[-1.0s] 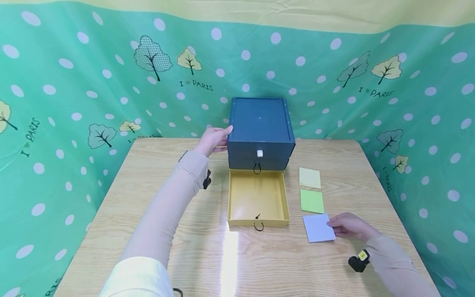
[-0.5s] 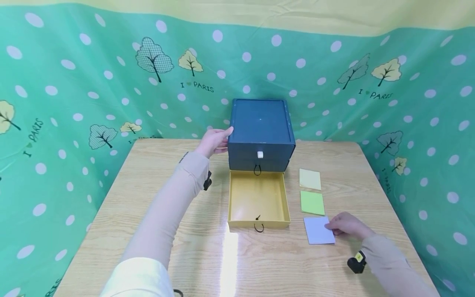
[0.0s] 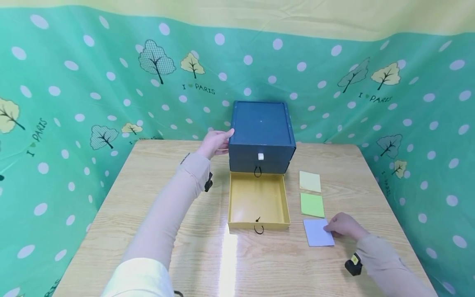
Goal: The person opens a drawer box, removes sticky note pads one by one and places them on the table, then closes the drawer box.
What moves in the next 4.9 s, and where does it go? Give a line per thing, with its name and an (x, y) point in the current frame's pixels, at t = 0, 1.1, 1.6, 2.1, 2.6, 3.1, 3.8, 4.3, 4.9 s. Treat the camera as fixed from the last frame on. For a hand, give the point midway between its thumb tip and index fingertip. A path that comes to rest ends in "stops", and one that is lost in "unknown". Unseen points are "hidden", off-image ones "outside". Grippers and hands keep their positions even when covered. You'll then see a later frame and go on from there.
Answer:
right hand: (329, 234) (328, 230) (330, 223) (327, 221) (318, 217) (310, 215) (293, 211) (283, 217) (277, 220)

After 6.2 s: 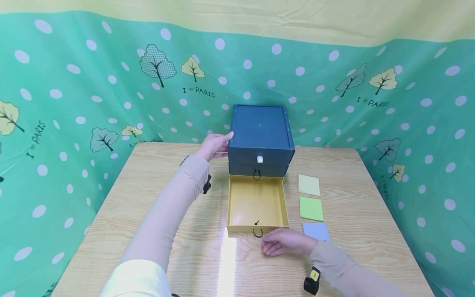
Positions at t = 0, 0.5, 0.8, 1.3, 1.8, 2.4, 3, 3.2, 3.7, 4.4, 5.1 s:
yellow drawer with black loop handle: (258, 204) (258, 204) (258, 204) (258, 204) (257, 203) (258, 201) (258, 198) (257, 197) (257, 195) stops
right hand: (260, 247) (256, 241) (256, 237) (255, 237) (254, 237) (255, 231) (254, 225) (254, 224) (254, 220) (254, 217) (254, 214)

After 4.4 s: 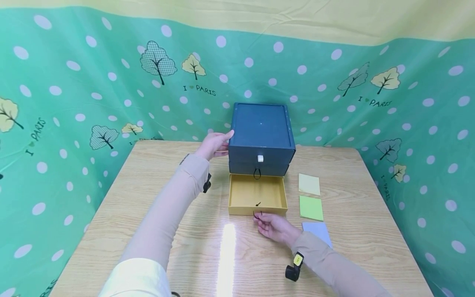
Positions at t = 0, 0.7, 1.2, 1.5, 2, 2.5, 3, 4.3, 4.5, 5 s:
right hand: (254, 216) (254, 213) (254, 212) (254, 211) (254, 207) (254, 206) (254, 204) (253, 198) stops

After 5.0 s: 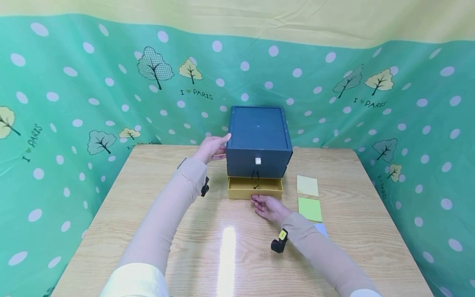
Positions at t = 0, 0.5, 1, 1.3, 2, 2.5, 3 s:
right hand: (251, 198) (251, 196) (251, 194) (251, 193) (251, 189) stops

